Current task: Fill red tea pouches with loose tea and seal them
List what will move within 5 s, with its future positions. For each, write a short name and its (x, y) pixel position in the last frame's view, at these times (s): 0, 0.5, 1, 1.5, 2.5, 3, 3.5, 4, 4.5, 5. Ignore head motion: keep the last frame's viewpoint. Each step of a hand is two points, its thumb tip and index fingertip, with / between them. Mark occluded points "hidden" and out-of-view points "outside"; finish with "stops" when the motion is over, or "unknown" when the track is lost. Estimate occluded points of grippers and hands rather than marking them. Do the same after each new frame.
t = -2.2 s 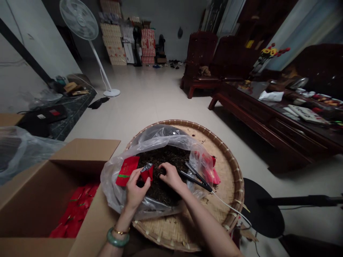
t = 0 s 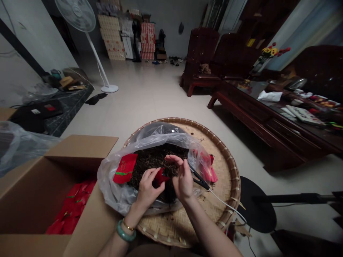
red tea pouch: (160, 176) (161, 178) (159, 178) (158, 178) (157, 179) (150, 176) (150, 177) (157, 178) stops
left hand: (161, 180)/(162, 168) (162, 182)/(163, 170) (160, 181)/(161, 169) (162, 181)/(160, 169) (160, 182)/(160, 170) (152, 175)/(148, 167) (152, 176)/(149, 167) (159, 179)/(158, 167) stops
right hand: (185, 159)/(172, 157) (171, 165)/(166, 156) (169, 172)/(168, 161) (166, 178)/(162, 169) (159, 181)/(157, 185) (167, 180)/(164, 171) (166, 177)/(164, 177) (170, 172)/(169, 170) (166, 175)/(161, 168) (166, 183)/(159, 177)

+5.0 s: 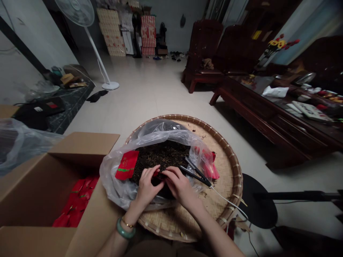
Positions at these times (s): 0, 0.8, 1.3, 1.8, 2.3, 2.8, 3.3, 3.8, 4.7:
red tea pouch: (158, 174) (164, 178) (167, 181) (167, 176) (170, 177) (171, 189) (169, 186) (167, 184) (169, 180)
black corded heat sealer: (197, 173) (197, 173) (197, 173) (197, 173) (197, 173) (197, 173) (197, 171) (196, 169) (181, 168)
left hand: (161, 178)/(161, 166) (161, 178)/(162, 177) (164, 170)/(164, 171) (172, 182)/(168, 170) (172, 193)/(170, 183) (178, 190)/(176, 187) (179, 188)/(175, 182) (177, 184)/(174, 180) (178, 183)/(173, 178)
right hand: (168, 180)/(161, 173) (166, 182)/(166, 182) (172, 171)/(175, 168) (174, 170)/(179, 173) (177, 167)/(178, 166) (169, 173)/(170, 177) (183, 167)/(183, 160) (188, 171)/(187, 160) (175, 166)/(172, 162)

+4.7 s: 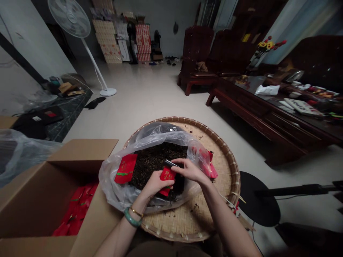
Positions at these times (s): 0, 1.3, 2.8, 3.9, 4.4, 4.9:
red tea pouch: (167, 181) (166, 179) (85, 186) hidden hidden hidden
red tea pouch: (126, 168) (126, 168) (126, 168) (159, 176) stops
black corded heat sealer: (177, 168) (191, 165) (196, 173) stops
left hand: (176, 183)/(172, 179) (175, 182)/(171, 178) (126, 165)/(128, 159) (160, 178)/(158, 167) (160, 177)/(161, 173) (157, 175)/(156, 176)
right hand: (172, 167)/(169, 164) (183, 166)/(183, 159) (152, 170)/(149, 156) (166, 171)/(164, 164) (167, 171)/(166, 169) (168, 174)/(165, 172)

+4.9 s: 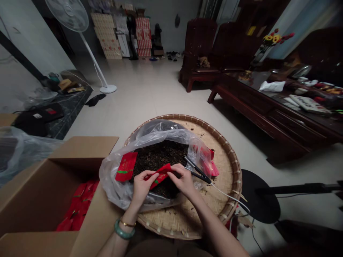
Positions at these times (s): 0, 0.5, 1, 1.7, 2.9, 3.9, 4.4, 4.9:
red tea pouch: (160, 176) (161, 178) (166, 178) (152, 175) (146, 172) (155, 176) stops
handful of loose tea leaves: hidden hidden hidden hidden (163, 168) (171, 165) (172, 163) (165, 166)
left hand: (158, 174)/(157, 174) (155, 172)/(161, 170) (163, 183)/(164, 169) (154, 178)/(149, 169) (150, 176)/(143, 167) (158, 178)/(152, 167) (160, 178)/(155, 166) (161, 178)/(156, 165)
right hand: (169, 172)/(166, 171) (166, 178)/(159, 177) (169, 174)/(161, 177) (166, 167)/(163, 160) (161, 161)/(160, 158) (170, 160)/(168, 157) (180, 152)/(172, 154) (174, 155)/(162, 155)

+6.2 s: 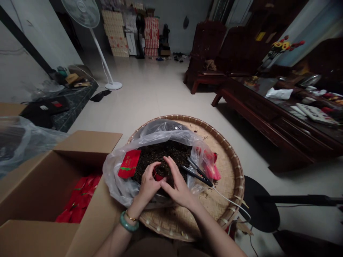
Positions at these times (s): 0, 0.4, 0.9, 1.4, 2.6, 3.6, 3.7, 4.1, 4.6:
red tea pouch: (159, 176) (159, 176) (159, 176) (159, 177) (169, 173) (171, 185) (170, 186) (167, 184) (172, 181)
left hand: (164, 176)/(160, 164) (164, 176)/(162, 164) (162, 176)/(160, 163) (163, 177)/(156, 160) (167, 182)/(167, 174) (170, 174)/(168, 181) (170, 174)/(169, 180) (172, 178)/(170, 175) (173, 197)/(171, 190)
right hand: (161, 183)/(163, 160) (162, 175)/(157, 174) (163, 177)/(158, 175) (160, 179)/(157, 173) (174, 171)/(175, 166) (174, 172)/(175, 172) (174, 171)/(175, 175) (171, 173)/(174, 176) (173, 167)/(175, 173)

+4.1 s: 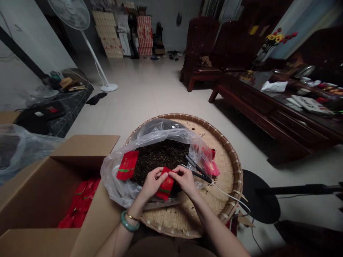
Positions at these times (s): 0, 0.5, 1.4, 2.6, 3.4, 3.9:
black corded heat sealer: (198, 171) (198, 171) (197, 168) (178, 171) (180, 170) (194, 164)
left hand: (170, 177)/(169, 175) (172, 196)/(170, 189) (175, 183)/(172, 179) (175, 188)/(171, 184) (175, 187)/(172, 182) (176, 186)/(172, 180)
right hand: (169, 172)/(172, 175) (171, 166)/(173, 172) (185, 165)/(187, 155) (171, 172)/(167, 167) (172, 172)/(170, 166) (185, 163)/(186, 156)

